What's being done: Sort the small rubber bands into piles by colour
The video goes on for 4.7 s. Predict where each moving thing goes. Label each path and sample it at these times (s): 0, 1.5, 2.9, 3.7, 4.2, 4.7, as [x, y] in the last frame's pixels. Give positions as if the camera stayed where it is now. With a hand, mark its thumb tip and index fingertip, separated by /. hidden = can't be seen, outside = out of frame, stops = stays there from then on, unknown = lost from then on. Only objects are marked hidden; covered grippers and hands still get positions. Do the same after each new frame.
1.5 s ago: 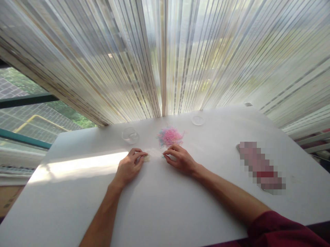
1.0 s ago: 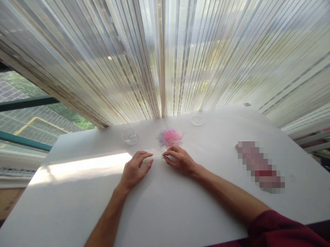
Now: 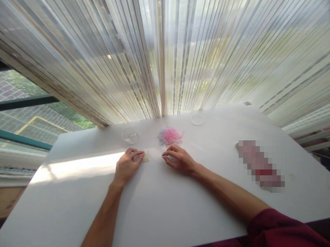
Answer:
small pale yellow rubber band: hidden hidden [173, 142] [169, 140] [163, 141] [159, 143]
left hand: [143, 154]/[143, 154] [143, 155]/[147, 151] [171, 143]/[169, 142] [165, 140]/[165, 139] [160, 141]/[159, 142] [159, 143]/[157, 147]
right hand: [165, 158]/[163, 158] [178, 140]/[176, 139] [176, 142]/[174, 142] stops

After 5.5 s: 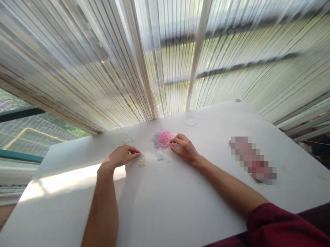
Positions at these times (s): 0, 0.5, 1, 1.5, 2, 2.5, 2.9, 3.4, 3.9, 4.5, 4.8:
small pale yellow rubber band: hidden hidden hidden hidden hidden hidden hidden [167, 146] [165, 147] [155, 148] [143, 152]
left hand: [140, 154]/[140, 156] [139, 159]/[139, 159] [141, 159]/[140, 161] [142, 157]/[140, 160] [142, 158]/[145, 159] [144, 159]/[145, 160] [146, 157]/[145, 158] [165, 148]/[165, 145] [162, 150]/[164, 148] [154, 148]/[154, 148] [142, 153]/[142, 152]
right hand: [171, 144]/[169, 144] [171, 144]/[169, 144] [171, 144]/[169, 145] [171, 144]/[169, 145] [171, 144]/[169, 144] [170, 144]/[169, 144] [170, 144]/[169, 144] [169, 146]/[167, 146] [168, 148]/[167, 148] [167, 150]/[165, 149] [166, 152]/[166, 153]

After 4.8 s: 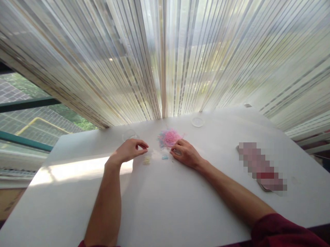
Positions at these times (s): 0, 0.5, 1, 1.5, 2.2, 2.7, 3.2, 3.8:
small pale yellow rubber band: hidden hidden hidden hidden [163, 148] [147, 154] [148, 155] hidden
left hand: [148, 150]/[148, 150] [144, 156]/[146, 155] [144, 156]/[147, 157] [149, 149]/[151, 148] [161, 150]/[160, 150] [144, 155]/[144, 156] [145, 155]/[149, 157] [149, 152]/[152, 152]
right hand: [172, 151]/[172, 152] [172, 150]/[171, 151] [171, 151]/[171, 152] [172, 149]/[172, 152] [172, 149]/[171, 150] [173, 149]/[171, 150] [179, 139]/[179, 142] [184, 141]/[182, 140]

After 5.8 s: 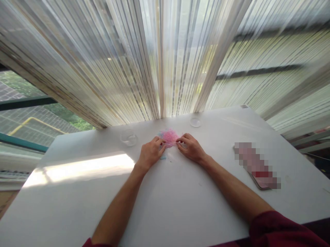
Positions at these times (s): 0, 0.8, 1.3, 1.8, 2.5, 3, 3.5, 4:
small pale yellow rubber band: hidden hidden [170, 143] [172, 144] [155, 145] [144, 153] stops
left hand: [165, 145]/[165, 143] [164, 144]/[163, 144] [164, 144]/[163, 144] [170, 146]/[170, 143] [155, 145]/[154, 146] [141, 153]/[141, 154] [141, 156]/[141, 157] [142, 154]/[144, 154]

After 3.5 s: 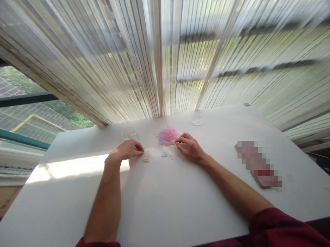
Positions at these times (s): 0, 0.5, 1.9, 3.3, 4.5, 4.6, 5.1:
small yellow rubber band: hidden hidden hidden [164, 139] [144, 162] [145, 162] hidden
left hand: [142, 153]/[142, 154] [144, 151]/[145, 152] [149, 150]/[149, 153] [162, 139]/[162, 139] [142, 165]/[141, 164] [143, 166]/[142, 162] [144, 164]/[144, 155]
right hand: [177, 143]/[175, 144] [177, 143]/[175, 144] [181, 143]/[180, 142] [182, 139]/[181, 139] stops

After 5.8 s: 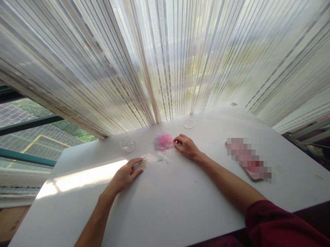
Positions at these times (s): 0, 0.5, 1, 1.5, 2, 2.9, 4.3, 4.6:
left hand: [141, 169]/[142, 160] [141, 168]/[142, 160] [147, 156]/[147, 153] [156, 145]/[156, 143] [157, 145]/[157, 144] [157, 142]/[157, 140] [159, 144]/[159, 144] [162, 150]/[162, 150]
right hand: [175, 143]/[173, 144] [175, 143]/[173, 144] [176, 141]/[174, 142] [175, 141]/[174, 142] [176, 141]/[174, 141] [176, 141]/[174, 141] [170, 145]/[169, 142] [167, 150]/[166, 147]

